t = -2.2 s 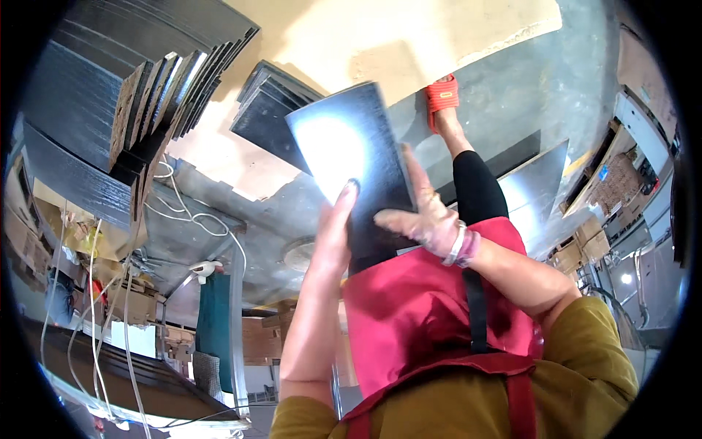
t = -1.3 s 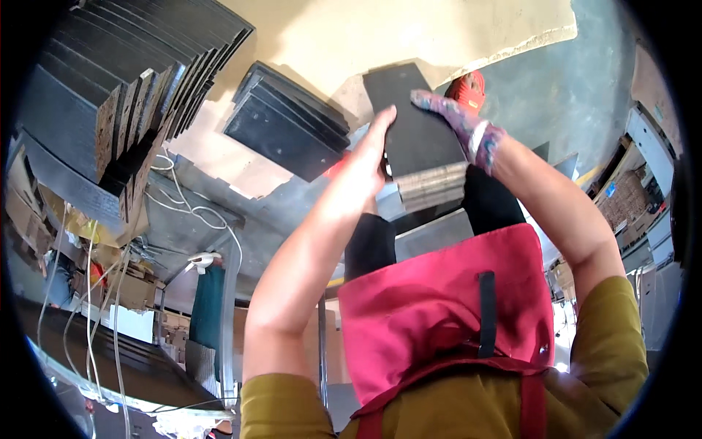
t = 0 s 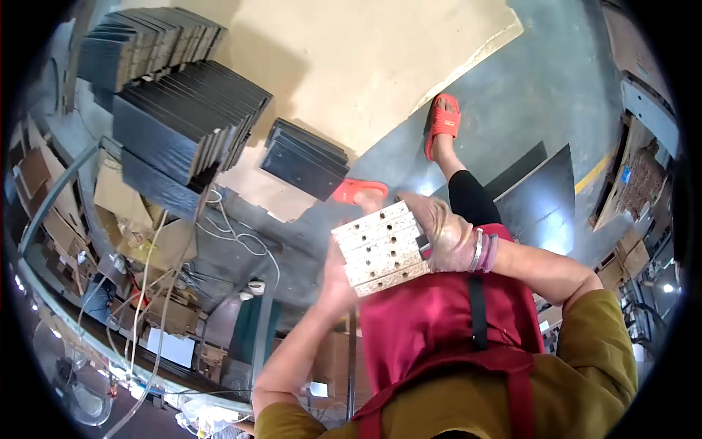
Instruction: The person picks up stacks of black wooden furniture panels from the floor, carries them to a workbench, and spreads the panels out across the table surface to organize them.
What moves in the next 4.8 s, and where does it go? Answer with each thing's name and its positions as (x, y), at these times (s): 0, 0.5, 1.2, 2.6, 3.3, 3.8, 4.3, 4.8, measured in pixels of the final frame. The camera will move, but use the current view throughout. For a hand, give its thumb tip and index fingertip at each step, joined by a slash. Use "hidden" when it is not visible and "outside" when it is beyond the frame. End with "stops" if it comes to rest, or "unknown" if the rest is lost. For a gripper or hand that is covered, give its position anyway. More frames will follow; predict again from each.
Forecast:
stack of black wooden panels: (381, 247) (505, 365) hidden hidden hidden hidden hidden hidden
left hand: (387, 258)/(369, 218) (499, 380)/(484, 326) unknown
right hand: (411, 255)/(400, 189) (543, 392)/(534, 300) unknown

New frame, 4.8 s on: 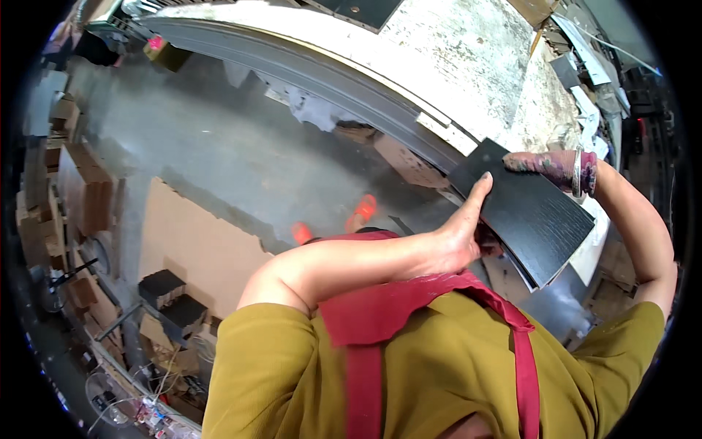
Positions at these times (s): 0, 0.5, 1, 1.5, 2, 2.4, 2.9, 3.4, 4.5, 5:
stack of black wooden panels: (522, 214) (513, 202) (521, 214) (500, 77) (438, 3) outside outside outside outside outside
black panel with drilled holes: (367, 11) (367, 11) (367, 11) (367, 11) (367, 11) (367, 11) (367, 11) (367, 11) (367, 11) outside
left hand: (485, 169)/(508, 198) (487, 180)/(515, 207) (507, 184)/(498, 187) (398, 24)/(390, 23) (328, 4)/(332, 19) (334, 7)/(335, 16) outside outside outside outside
right hand: (510, 166)/(497, 166) (507, 170)/(501, 174) (530, 191)/(513, 188) (532, 81)/(517, 71) outside outside outside outside outside (380, 7)/outside

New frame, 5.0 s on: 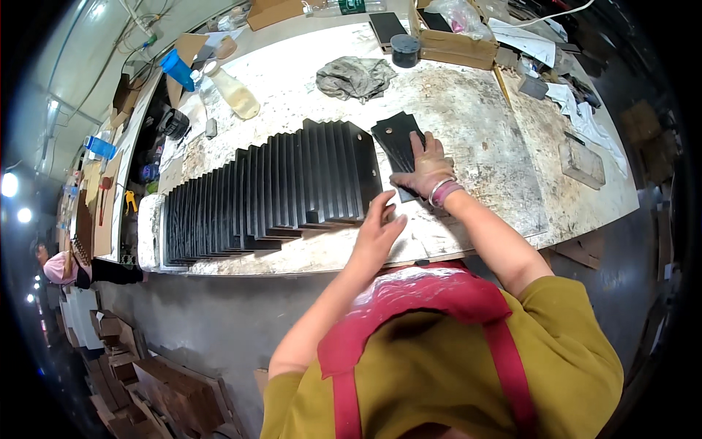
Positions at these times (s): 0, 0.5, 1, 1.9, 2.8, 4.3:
black panel with drilled holes: (404, 151) (408, 158) (390, 160) hidden hidden hidden
black panel with drilled holes: (393, 151) (397, 165) (380, 164) hidden hidden hidden
left hand: (399, 215)/(391, 194) (405, 179)/(389, 158) (364, 241)/(352, 215) (428, 378)/(423, 378) outside outside
right hand: (402, 177)/(421, 133) (413, 174)/(412, 149) (387, 169)/(390, 154) (385, 169)/(374, 161) (382, 346)/(368, 340) outside/(386, 436)

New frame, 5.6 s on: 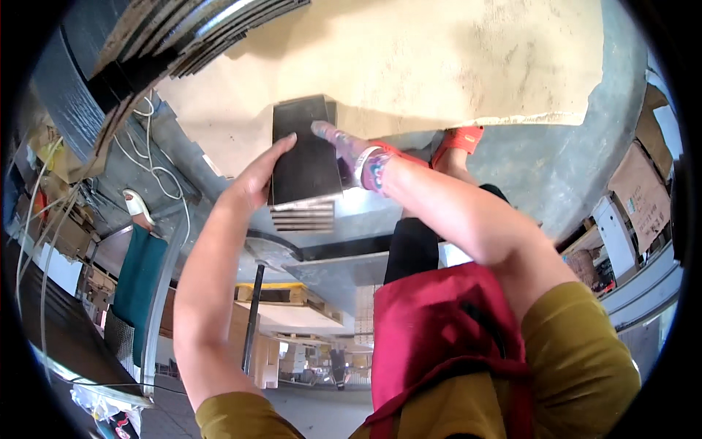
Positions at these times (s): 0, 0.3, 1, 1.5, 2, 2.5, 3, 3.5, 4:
stack of black wooden panels: (305, 159) (270, 178) (284, 148) (467, 396) hidden hidden hidden hidden hidden
left hand: (291, 141)/(303, 157) (297, 227)/(287, 194) (273, 184)/(252, 159) (435, 365)/(439, 344) unknown
right hand: (314, 128)/(303, 155) (302, 210)/(299, 133) (309, 166)/(301, 103) (472, 362)/(454, 341) unknown

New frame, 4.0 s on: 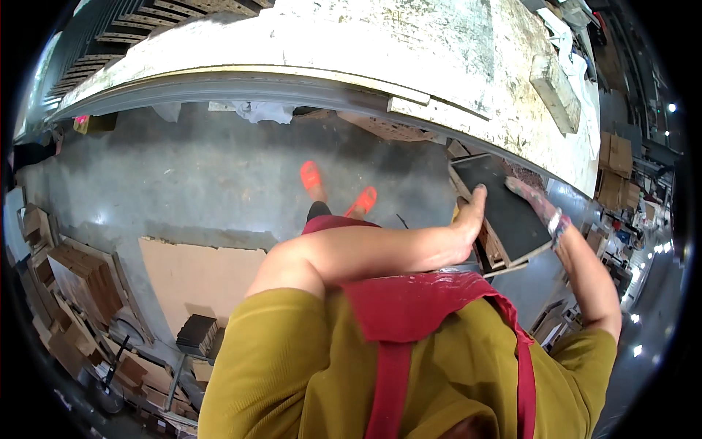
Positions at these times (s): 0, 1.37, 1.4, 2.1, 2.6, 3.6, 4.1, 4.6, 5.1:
stack of black wooden panels: (500, 211) (554, 151) (559, 149) (550, 139) (459, 25) outside outside hidden hidden
long row of black panels: (121, 31) (121, 31) (121, 31) (121, 31) (121, 31) (121, 31) (121, 31) (117, 18) (98, 25)
left hand: (481, 188)/(481, 203) (538, 159)/(577, 108) (540, 158)/(578, 107) (562, 145)/(552, 93) outside (172, 19)/(177, 2) (81, 91)/(75, 97) (117, 53)/(112, 67) (54, 110)/(57, 117)
right hand: (519, 183)/(502, 185) (540, 169)/(564, 161) (540, 168)/(563, 159) (561, 154)/(564, 139) (494, 12)/(474, 7) outside unknown

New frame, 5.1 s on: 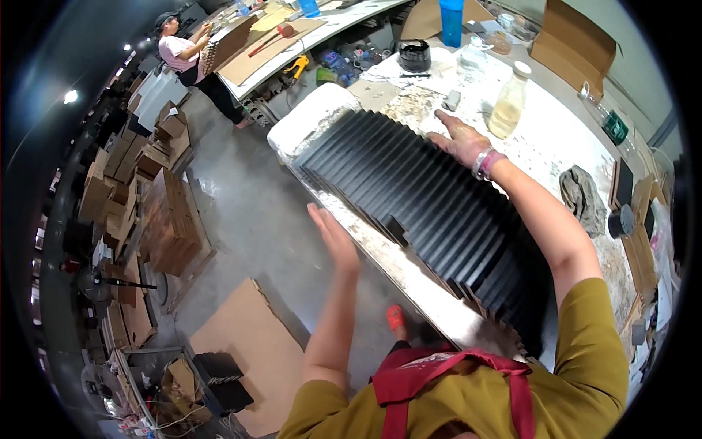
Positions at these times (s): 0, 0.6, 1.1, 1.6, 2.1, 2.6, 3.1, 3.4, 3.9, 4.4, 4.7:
long row of black panels: (422, 203) (404, 193) (420, 187) (408, 200) (413, 195) (444, 217) (440, 222) (438, 220) (469, 237) (467, 249) (476, 253)
left hand: (324, 215)/(312, 205) (304, 169)/(292, 170) (318, 171)/(309, 171) (384, 209)/(353, 212) (383, 208)/(354, 211) (437, 280)/(407, 258) (444, 279)/(414, 263) (428, 270)/(407, 255) (456, 311)/(444, 290) (456, 295)/(453, 305) (451, 294)/(452, 307)
right hand: (430, 138)/(439, 112) (365, 123)/(383, 118) (401, 112)/(405, 97) (396, 147)/(410, 145) (400, 148)/(412, 138) (475, 175)/(477, 163) (467, 182)/(471, 170) (466, 167)/(470, 152) (542, 227)/(542, 205) (519, 230)/(524, 224) (511, 220)/(517, 202)

